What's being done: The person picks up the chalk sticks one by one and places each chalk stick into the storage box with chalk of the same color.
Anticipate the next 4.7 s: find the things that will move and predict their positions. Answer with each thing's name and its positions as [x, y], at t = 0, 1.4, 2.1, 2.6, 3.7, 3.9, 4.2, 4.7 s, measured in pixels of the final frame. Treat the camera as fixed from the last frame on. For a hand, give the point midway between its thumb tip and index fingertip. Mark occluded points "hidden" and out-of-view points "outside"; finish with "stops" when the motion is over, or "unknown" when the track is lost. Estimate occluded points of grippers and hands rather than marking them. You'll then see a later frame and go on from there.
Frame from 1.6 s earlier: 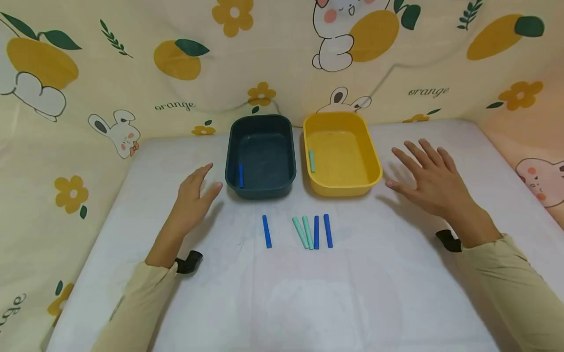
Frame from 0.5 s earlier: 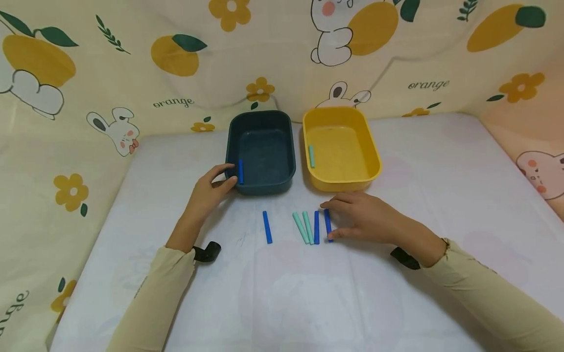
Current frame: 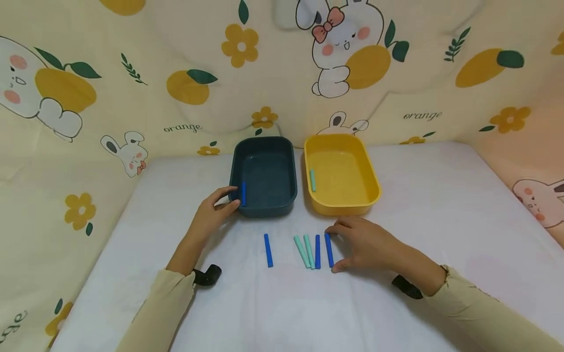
blue chalk stick: [330, 249] [330, 254] [324, 247] [316, 234] [290, 204] [287, 201] [281, 197] [276, 192]
right hand: [333, 252] [334, 255] [329, 248] [322, 235] [296, 206] [292, 202] [287, 197] [281, 193]

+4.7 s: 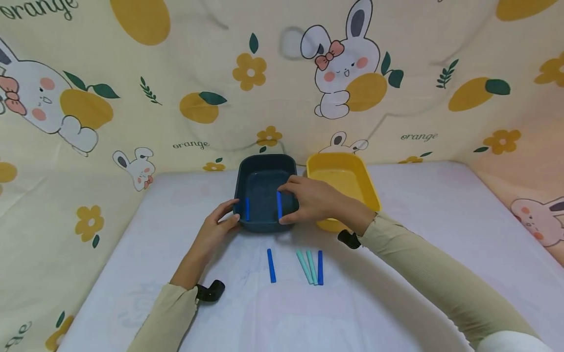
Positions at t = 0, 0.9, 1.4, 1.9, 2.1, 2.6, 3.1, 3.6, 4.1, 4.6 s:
blue chalk stick: [279, 205] [271, 201] [266, 203] [262, 206] stops
right hand: [284, 207] [275, 202] [271, 203] [266, 207] [264, 208] [264, 205] [265, 204] [265, 206] [265, 201] [274, 205]

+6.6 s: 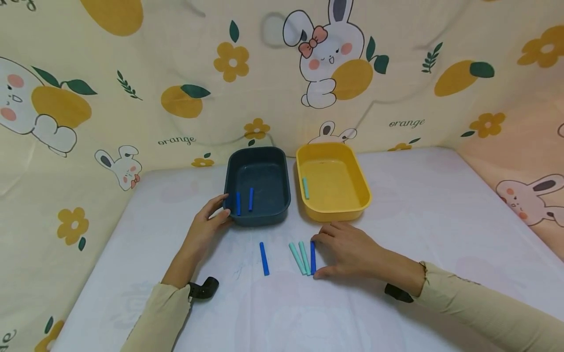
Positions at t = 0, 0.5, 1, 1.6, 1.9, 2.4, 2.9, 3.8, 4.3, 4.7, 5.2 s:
blue chalk stick: [313, 258] [313, 258] [313, 256] [310, 251] [308, 246] [304, 233] [295, 220] [278, 206] [273, 200] [268, 196] [266, 193]
right hand: [319, 259] [319, 258] [319, 256] [317, 251] [313, 247] [310, 235] [301, 222] [285, 207] [280, 200] [276, 197] [273, 194]

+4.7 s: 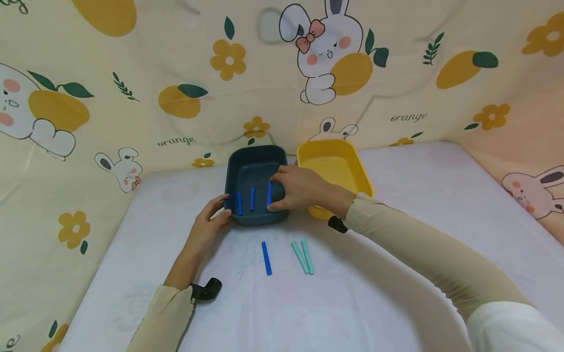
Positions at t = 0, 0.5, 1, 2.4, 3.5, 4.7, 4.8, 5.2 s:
right hand: [276, 196] [273, 193] [271, 194] [265, 199] [261, 196] [276, 248] [275, 253] [270, 259]

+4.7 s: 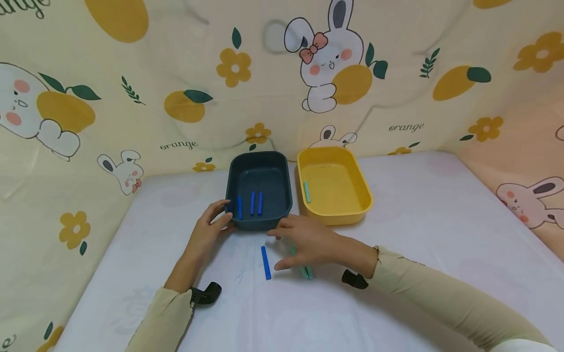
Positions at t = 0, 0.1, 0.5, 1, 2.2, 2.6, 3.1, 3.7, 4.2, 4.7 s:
blue chalk stick: [266, 263] [266, 263] [266, 263] [266, 263] [264, 258] [265, 252] [265, 240] [265, 222] [269, 207] [268, 200]
right hand: [276, 252] [275, 257] [270, 263] [270, 264] [269, 259] [269, 253] [270, 241] [271, 223] [274, 208] [273, 201]

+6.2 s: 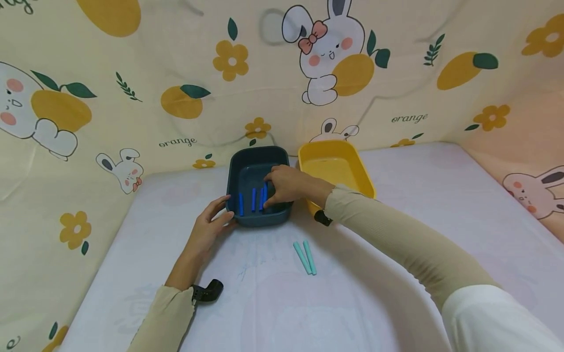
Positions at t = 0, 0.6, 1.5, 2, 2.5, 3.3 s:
right hand: [270, 194] [270, 196] [271, 199] [272, 201] [270, 194] [308, 205]

